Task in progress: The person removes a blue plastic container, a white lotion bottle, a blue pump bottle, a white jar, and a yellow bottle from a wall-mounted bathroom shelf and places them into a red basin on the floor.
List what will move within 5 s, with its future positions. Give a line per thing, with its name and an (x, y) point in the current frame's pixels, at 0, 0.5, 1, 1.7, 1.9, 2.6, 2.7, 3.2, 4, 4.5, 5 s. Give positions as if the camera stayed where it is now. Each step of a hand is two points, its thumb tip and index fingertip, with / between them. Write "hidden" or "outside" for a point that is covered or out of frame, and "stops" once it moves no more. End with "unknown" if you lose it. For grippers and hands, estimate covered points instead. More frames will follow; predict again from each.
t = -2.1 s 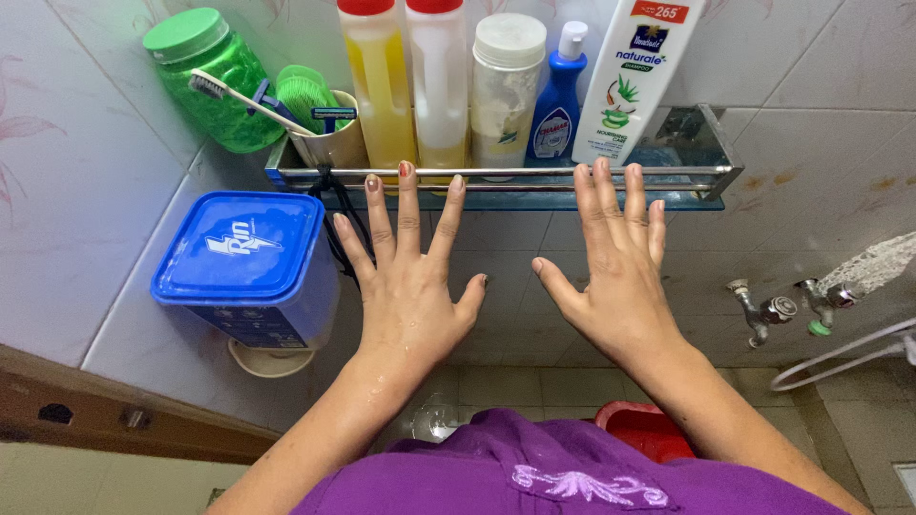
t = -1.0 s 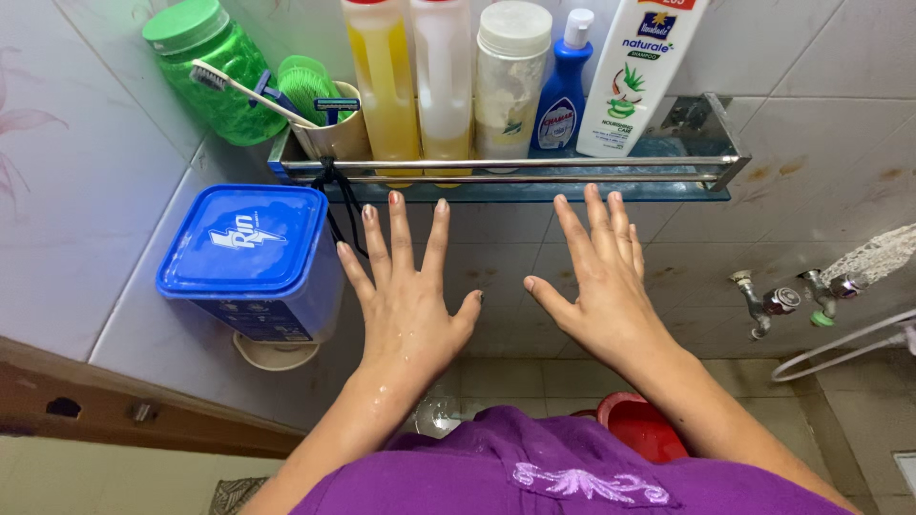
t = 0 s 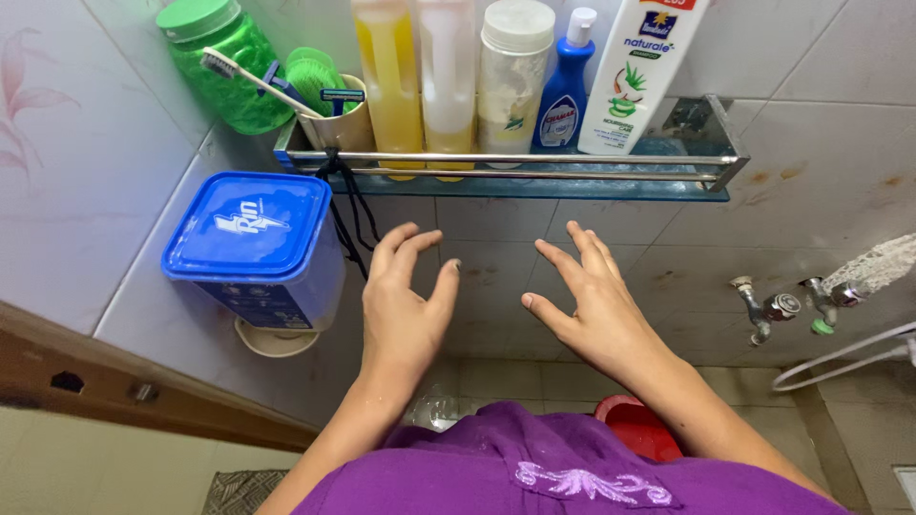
blue-lidded Rin plastic container: (258, 246) (258, 246) (258, 246) (239, 260) (236, 260) (314, 278) (345, 289) (485, 312) (645, 377) (665, 424) (680, 448)
left hand: (449, 268)/(434, 238) (353, 266)/(366, 291) (176, 309)/(192, 318) (189, 287)/(184, 283) (183, 287)/(168, 278) (250, 300)/(241, 272) (282, 300)/(279, 275) (423, 275)/(431, 286) (612, 321)/(617, 327) (641, 365)/(642, 370) (657, 408)/(650, 411)
right hand: (528, 304)/(541, 245) (501, 307)/(506, 263) (432, 287)/(435, 248) (316, 259)/(337, 233) (304, 253)/(306, 247) (384, 255)/(375, 255) (422, 264)/(416, 271) (561, 310)/(551, 321) (722, 414)/(707, 419) (726, 457)/(717, 465) (733, 477)/(731, 485)

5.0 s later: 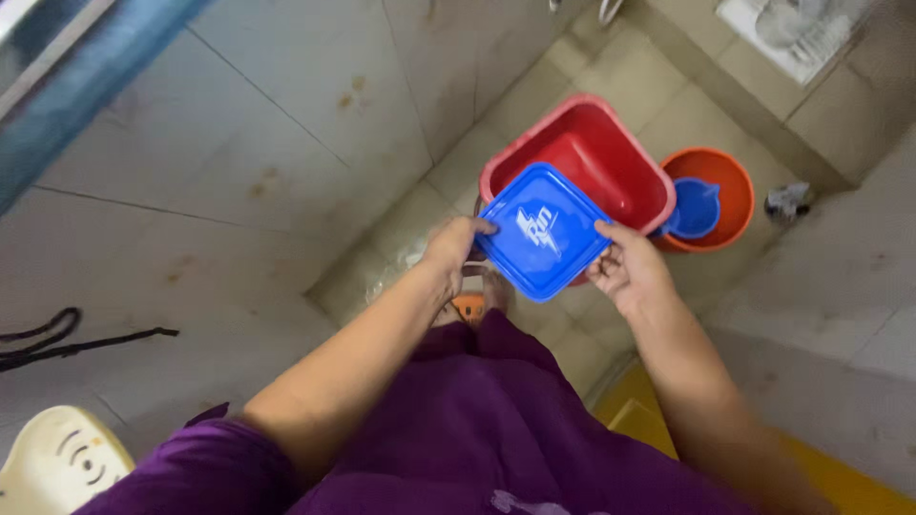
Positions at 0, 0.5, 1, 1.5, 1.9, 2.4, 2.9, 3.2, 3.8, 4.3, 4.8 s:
blue-lidded Rin plastic container: (542, 233) (565, 212) (581, 186) (579, 181) (569, 180) (565, 182) (563, 195) stops
left hand: (493, 225)/(491, 230) (531, 201)/(525, 204) (544, 171)/(543, 183) (543, 169)/(546, 179) (537, 172)/(539, 176) (540, 174)/(536, 180) (507, 211)/(513, 214) (481, 230)/(487, 232) (471, 259)/(481, 259) outside unknown
right hand: (600, 223)/(603, 230) (614, 197)/(616, 204) (625, 175)/(621, 178) (616, 163)/(619, 168) (605, 162)/(604, 171) (593, 175)/(592, 178) (575, 223)/(571, 226) (575, 233)/(568, 235) (559, 264)/(554, 265) (543, 253)/(535, 256) (568, 223)/(560, 227)

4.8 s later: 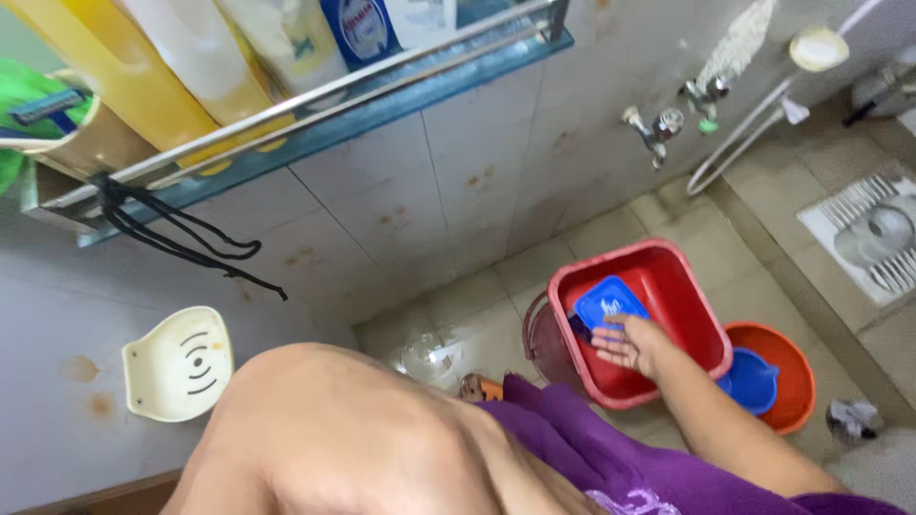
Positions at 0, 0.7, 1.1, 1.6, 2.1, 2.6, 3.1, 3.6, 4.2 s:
white shampoo bottle with green cap: (422, 17) (422, 17) (422, 17) (422, 17) (422, 17) (422, 17) (422, 17) (422, 17) outside
left hand: outside outside outside outside (398, 366)/(346, 319) (243, 288)/(181, 241) (330, 152)/(298, 106) (391, 35)/outside (400, 64)/outside
right hand: (613, 317)/(604, 320) (615, 297)/(611, 300) (575, 311)/(570, 313) (558, 295)/(548, 302) (347, 179)/(332, 208) (366, 105)/(391, 149) (430, 44)/(418, 48) (439, 1)/outside (416, 36)/outside

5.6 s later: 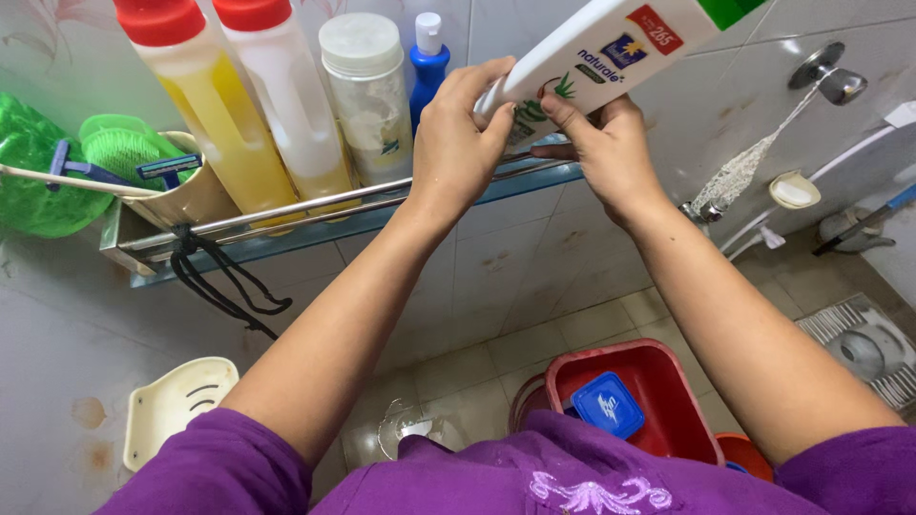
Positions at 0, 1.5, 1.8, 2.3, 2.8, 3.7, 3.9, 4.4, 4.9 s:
white shampoo bottle with green cap: (608, 60) (661, 294) (673, 325) (663, 341) (670, 372) (667, 422) (666, 425) (659, 448) (655, 467)
left hand: (509, 108)/(506, 62) (618, 319)/(615, 300) (632, 343)/(627, 324) (627, 358)/(626, 337) (633, 384)/(630, 365) (649, 418)/(647, 403) (660, 423)/(657, 403) (665, 448)/(663, 424) (673, 466)/(664, 448)
right hand: (552, 100)/(549, 89) (635, 332)/(640, 308) (647, 358)/(652, 335) (639, 372)/(644, 352) (647, 397)/(651, 380) (659, 436)/(664, 428) (656, 438)/(664, 430) (646, 453)/(657, 448) (644, 468)/(655, 463)

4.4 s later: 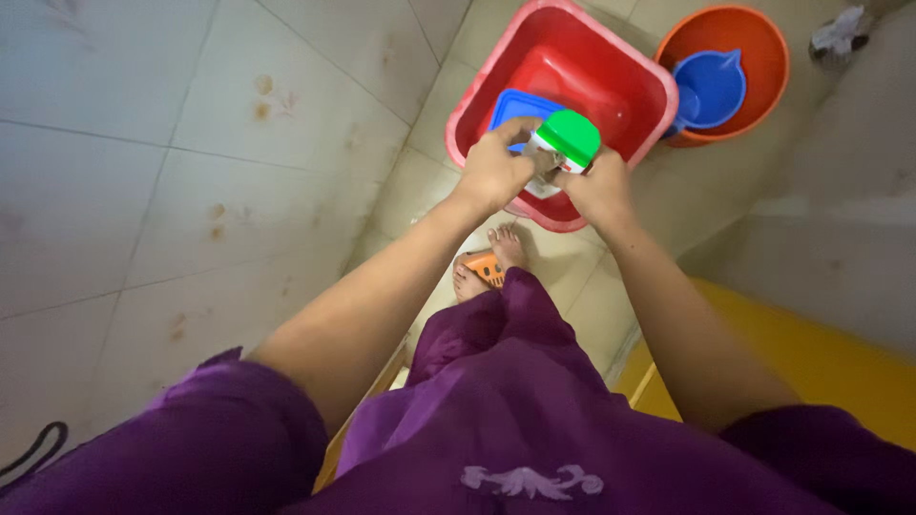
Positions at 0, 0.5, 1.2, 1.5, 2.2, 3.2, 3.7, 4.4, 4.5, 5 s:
white shampoo bottle with green cap: (558, 150) (575, 175) (555, 196) (556, 200) (558, 210) (548, 206) (537, 206) stops
left hand: (552, 158)/(537, 123) (585, 157)/(571, 137) (565, 180)/(555, 171) (564, 186)/(557, 179) (553, 196)/(552, 188) (542, 210)/(538, 201) (515, 202)/(529, 202) (486, 229)/(479, 213) (494, 226)/(491, 216) (446, 298)/(399, 239)
right hand: (546, 174)/(557, 152) (566, 180)/(576, 160) (558, 198)/(570, 177) (560, 202)/(566, 178) (561, 209)/(570, 178) (562, 238)/(571, 194) (573, 235)/(585, 203) (547, 255)/(587, 199) (543, 264)/(580, 211) (537, 224)/(564, 173)

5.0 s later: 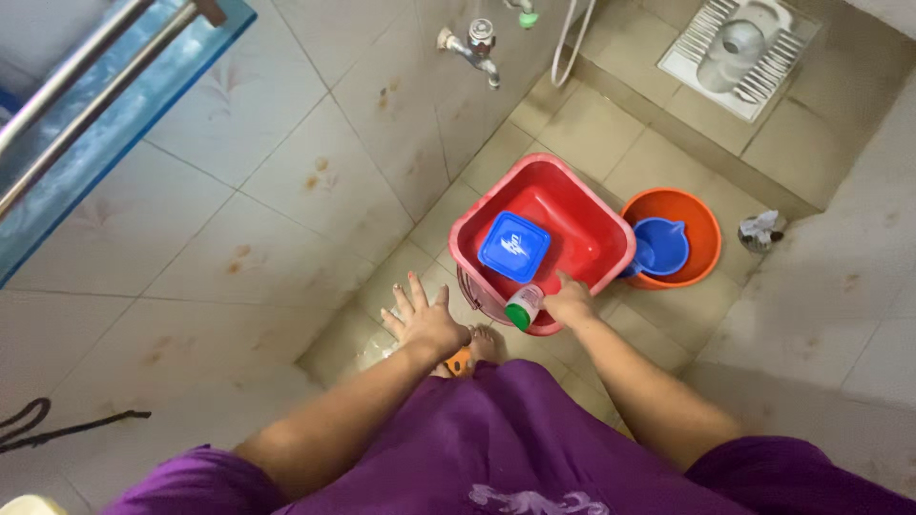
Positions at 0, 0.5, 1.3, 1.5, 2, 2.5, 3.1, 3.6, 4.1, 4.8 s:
left hand: (474, 337)/(442, 285) (435, 337)/(412, 290) (362, 378)/(368, 370) (307, 369)/(310, 353) (30, 378)/(32, 343) outside outside outside outside outside
right hand: (540, 305)/(565, 270) (497, 335)/(504, 309) (391, 326)/(392, 297) (349, 320)/(348, 287) (115, 315)/(109, 273) outside outside outside outside outside

